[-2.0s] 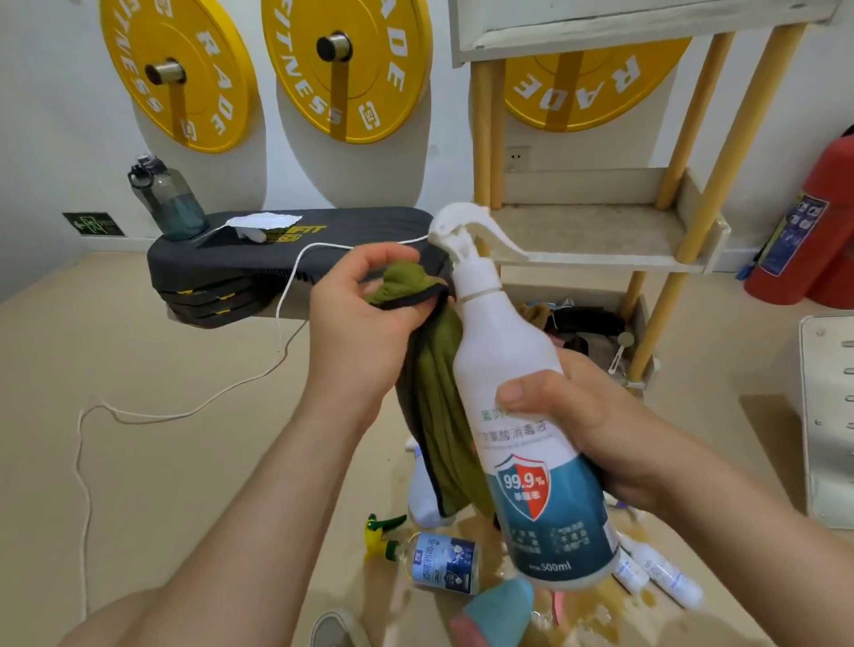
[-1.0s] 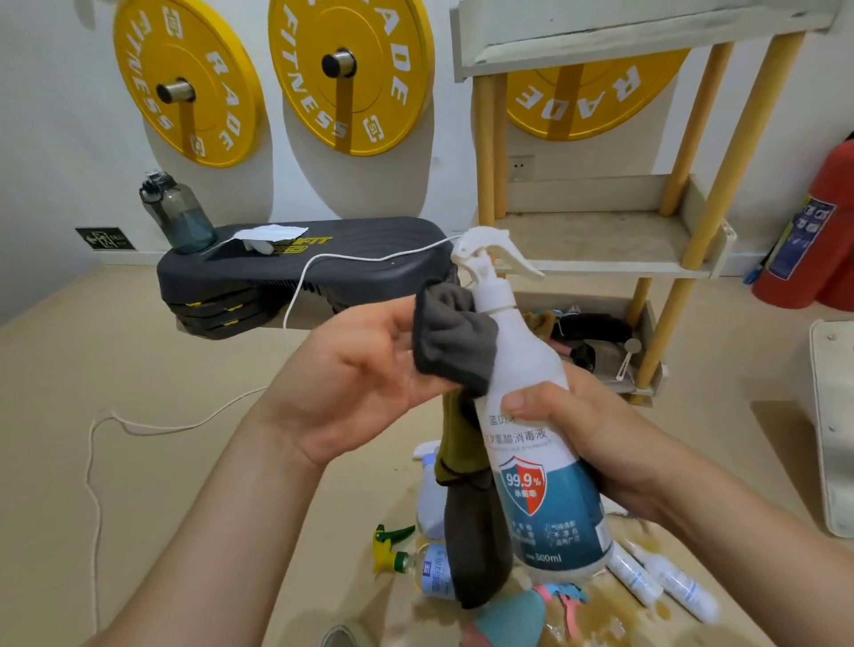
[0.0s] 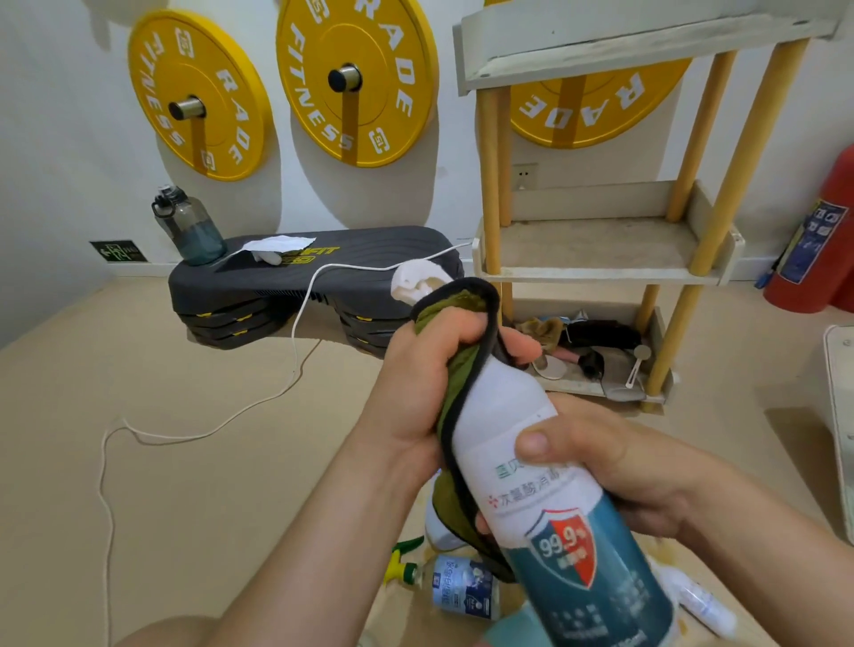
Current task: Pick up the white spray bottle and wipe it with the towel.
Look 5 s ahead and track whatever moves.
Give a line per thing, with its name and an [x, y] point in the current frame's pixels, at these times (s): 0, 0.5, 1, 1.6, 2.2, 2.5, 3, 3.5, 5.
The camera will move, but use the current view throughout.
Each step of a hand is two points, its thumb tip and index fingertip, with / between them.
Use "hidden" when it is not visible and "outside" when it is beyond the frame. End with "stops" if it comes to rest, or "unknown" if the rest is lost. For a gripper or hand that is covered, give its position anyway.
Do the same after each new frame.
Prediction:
white spray bottle with teal label: [523, 467] [517, 417] [551, 454] [530, 446] [531, 464] [533, 440] [541, 422] [532, 437] [560, 403]
green and gray towel: [454, 414] [467, 443] [467, 440] [440, 441] [437, 445] [412, 482] [426, 471] [450, 482] [506, 455]
left hand: [489, 325]/[523, 352] [453, 309]/[490, 339] [445, 303]/[501, 345] [408, 287]/[444, 313] [462, 316]/[421, 320] [412, 283]/[405, 349] [462, 311]/[453, 367] [445, 306]/[435, 365] [492, 317]/[529, 293]
right hand: [514, 465]/[465, 452] [486, 450]/[508, 398] [538, 468]/[492, 437] [487, 469]/[489, 421] [485, 500]/[489, 431] [497, 491]/[502, 414] [513, 465]/[519, 354] [513, 493]/[517, 405] [522, 408]/[507, 363]

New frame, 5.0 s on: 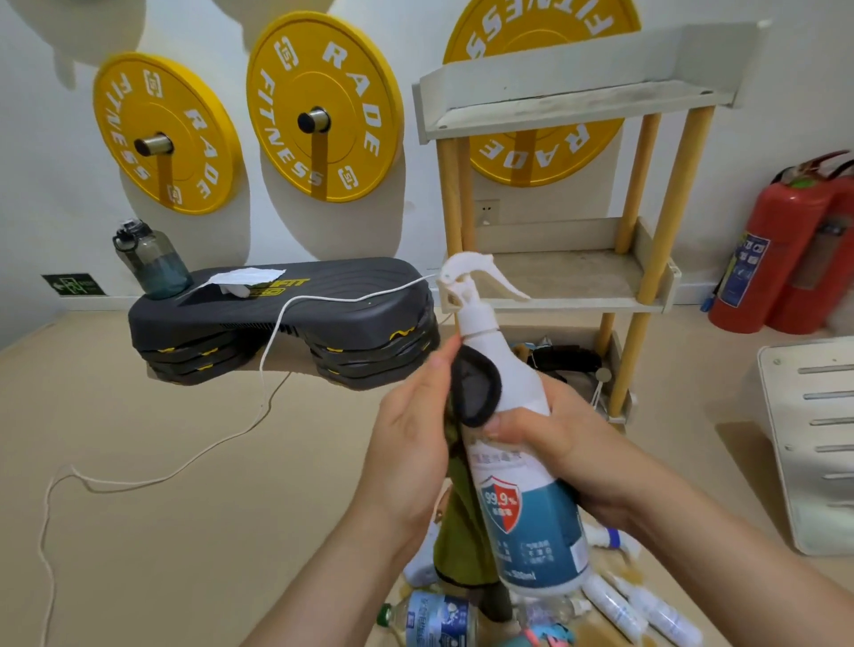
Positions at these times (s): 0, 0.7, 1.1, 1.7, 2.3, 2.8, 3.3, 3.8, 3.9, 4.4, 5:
white spray bottle with teal label: [514, 434] [435, 403] [437, 389] [428, 342] [380, 338] [515, 437] [515, 445] [445, 357] [436, 360] [380, 346] [327, 352]
green and gray towel: [464, 487] [431, 473] [430, 491] [479, 505] [532, 488] [567, 424] [587, 470] [491, 464] [494, 448] [523, 501] [441, 505]
left hand: [448, 355]/[482, 331] [414, 322]/[410, 320] [423, 329]/[428, 326] [457, 381]/[456, 352] [429, 355]/[388, 335] [520, 401]/[512, 386] [533, 429]/[517, 402] [477, 396]/[411, 315] [471, 398]/[406, 335] [419, 349]/[390, 337] [340, 321]/[347, 324]
right hand: [479, 441]/[466, 396] [424, 487]/[461, 374] [420, 474]/[438, 446] [465, 453]/[439, 357] [467, 386]/[468, 390] [537, 285]/[532, 245] [569, 293]/[536, 308] [496, 348]/[472, 348] [495, 338]/[474, 322] [480, 381]/[456, 358] [419, 364]/[419, 354]

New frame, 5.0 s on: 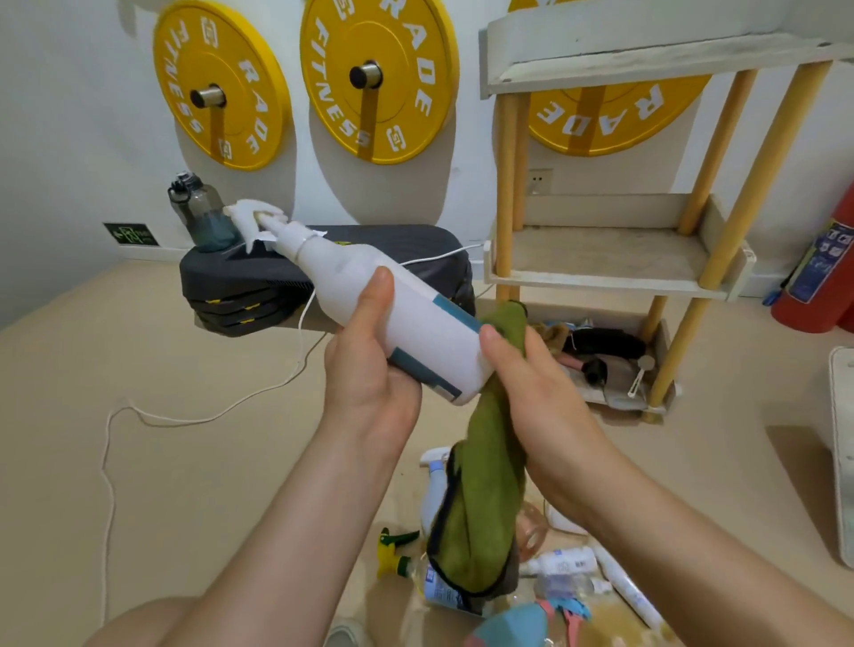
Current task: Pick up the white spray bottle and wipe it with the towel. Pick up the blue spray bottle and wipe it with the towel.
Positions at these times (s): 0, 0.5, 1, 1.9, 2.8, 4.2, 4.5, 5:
white spray bottle with teal label: [380, 304] [392, 293] [292, 326] [294, 518] [298, 512] stops
green and gray towel: [483, 467] [496, 523] [481, 477] [407, 501] [462, 479] outside outside [664, 572]
blue and pink spray bottle: [515, 626] [515, 626] [515, 626] [515, 626] [515, 626] [528, 643] [571, 642] [616, 442]
left hand: [395, 274]/[398, 280] [454, 316]/[397, 277] [360, 347]/[320, 276] [319, 527]/[291, 497] [298, 470]/[309, 476] outside/[485, 613] outside [597, 460]/[595, 486]
right hand: [473, 325]/[470, 316] [472, 346]/[449, 405] [395, 387]/[393, 392] [412, 454]/[401, 461] [436, 381]/[437, 371] [669, 632]/[642, 625] [703, 632]/[681, 616] [650, 463]/[645, 443]

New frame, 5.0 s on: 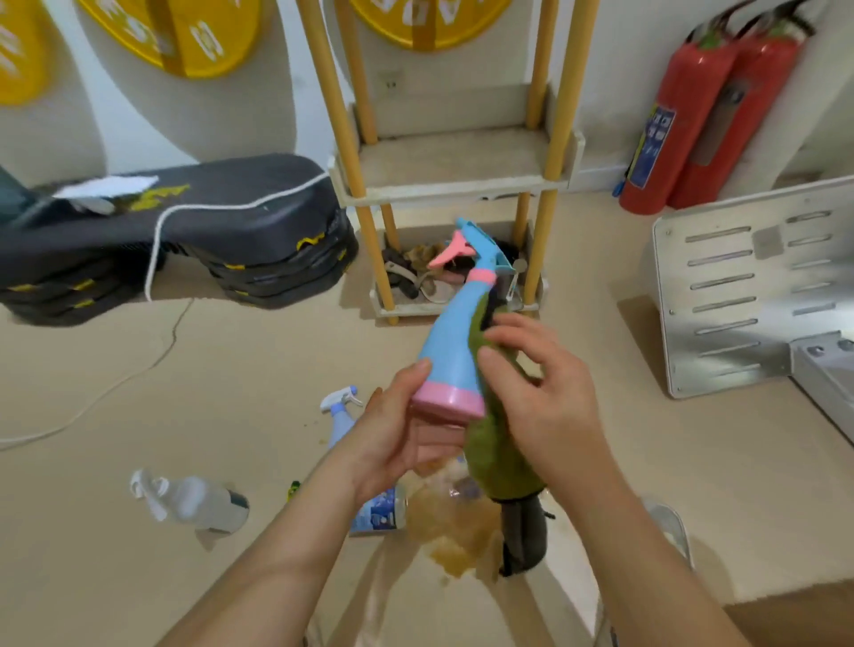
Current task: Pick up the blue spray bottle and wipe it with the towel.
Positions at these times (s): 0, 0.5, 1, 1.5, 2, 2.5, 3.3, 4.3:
green and gray towel: [500, 447] [466, 402] [463, 361] [431, 344] [415, 384] [462, 395] [361, 351] [333, 375]
blue and pink spray bottle: [456, 340] [379, 259] [391, 239] [396, 223] [371, 274] [456, 265] [458, 293] [357, 317]
left hand: [442, 362]/[457, 387] [383, 283]/[393, 317] [404, 274]/[394, 292] [460, 298]/[398, 214] [403, 330]/[393, 338] [397, 336]/[391, 248] [364, 276]/[403, 243] [329, 234]/[343, 236]
right hand: [484, 352]/[475, 334] [413, 282]/[385, 246] [415, 228]/[407, 228] [370, 223]/[407, 214] [402, 235]/[477, 223] [417, 257]/[410, 246] [414, 274]/[422, 244] [323, 332]/[356, 252]

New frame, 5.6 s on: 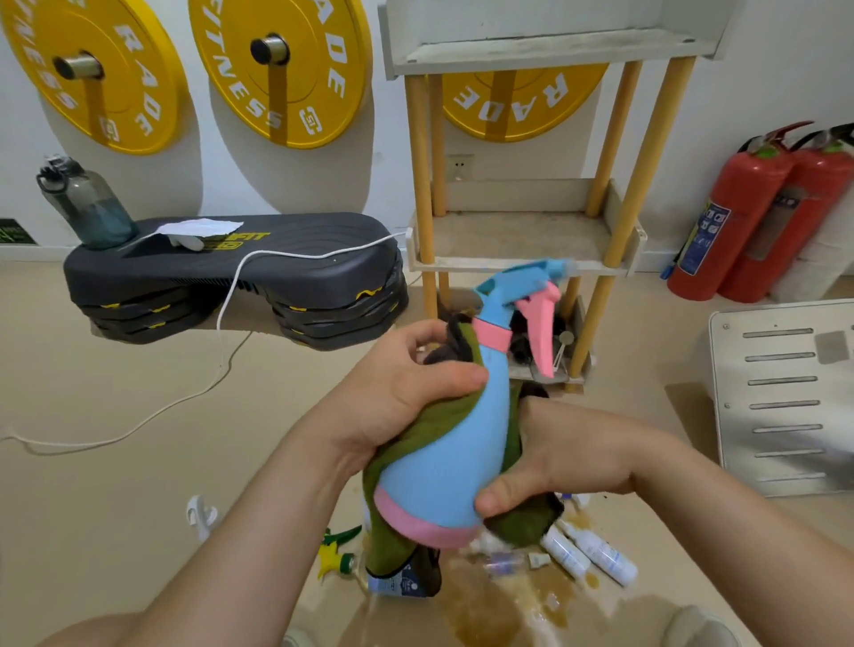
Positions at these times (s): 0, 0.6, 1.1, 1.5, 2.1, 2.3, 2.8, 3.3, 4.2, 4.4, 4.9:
green and gray towel: [414, 440] [401, 446] [463, 465] [422, 485] [439, 416] [415, 417] [360, 394] [398, 435] [380, 422] [397, 392] [359, 428]
blue and pink spray bottle: [464, 434] [428, 373] [439, 324] [430, 353] [485, 252] [483, 274] [412, 351] [496, 236] [488, 267] [463, 298] [416, 352]
left hand: [484, 384]/[485, 357] [400, 284]/[405, 306] [418, 314]/[431, 325] [397, 310]/[417, 321] [386, 279]/[419, 279] [402, 300]/[424, 281] [322, 285]/[320, 263] [256, 297]/[240, 249] [392, 285]/[421, 325] [370, 283]/[394, 248] [408, 256]/[420, 300]
right hand: [471, 503]/[442, 453] [412, 441]/[452, 350] [457, 354]/[442, 320] [431, 402]/[438, 330] [518, 314]/[479, 300] [541, 316]/[467, 295] [480, 390]/[398, 376] [563, 294]/[468, 263] [528, 331]/[500, 315] [460, 388]/[471, 317] [400, 438]/[401, 332]

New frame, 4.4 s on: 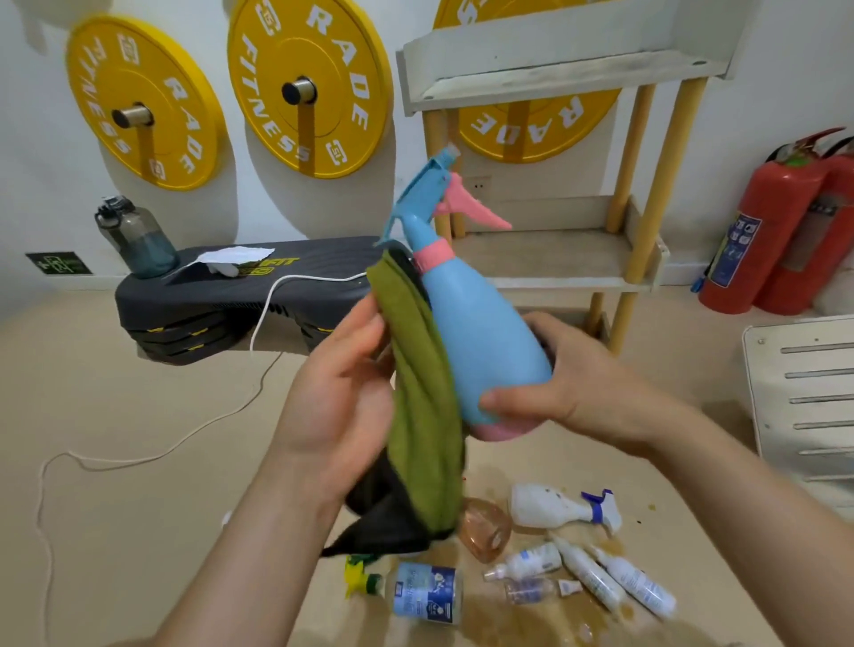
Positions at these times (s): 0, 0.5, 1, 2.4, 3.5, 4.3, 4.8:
green and gray towel: [416, 414] [380, 448] [355, 460] [388, 431] [486, 433] [452, 431] [419, 479]
blue and pink spray bottle: [478, 323] [433, 376] [459, 373] [435, 374] [501, 292] [528, 299] [482, 337]
left hand: [389, 311]/[412, 278] [423, 287]/[437, 325] [394, 322]/[364, 384] [390, 299]/[433, 314] [508, 357]/[467, 319] [397, 290]/[440, 290] [399, 332]/[435, 333]
right hand: [476, 409]/[487, 340] [418, 458]/[419, 356] [440, 433]/[463, 344] [478, 406]/[421, 379] [489, 312]/[501, 307] [487, 309]/[497, 305] [428, 374]/[465, 333]

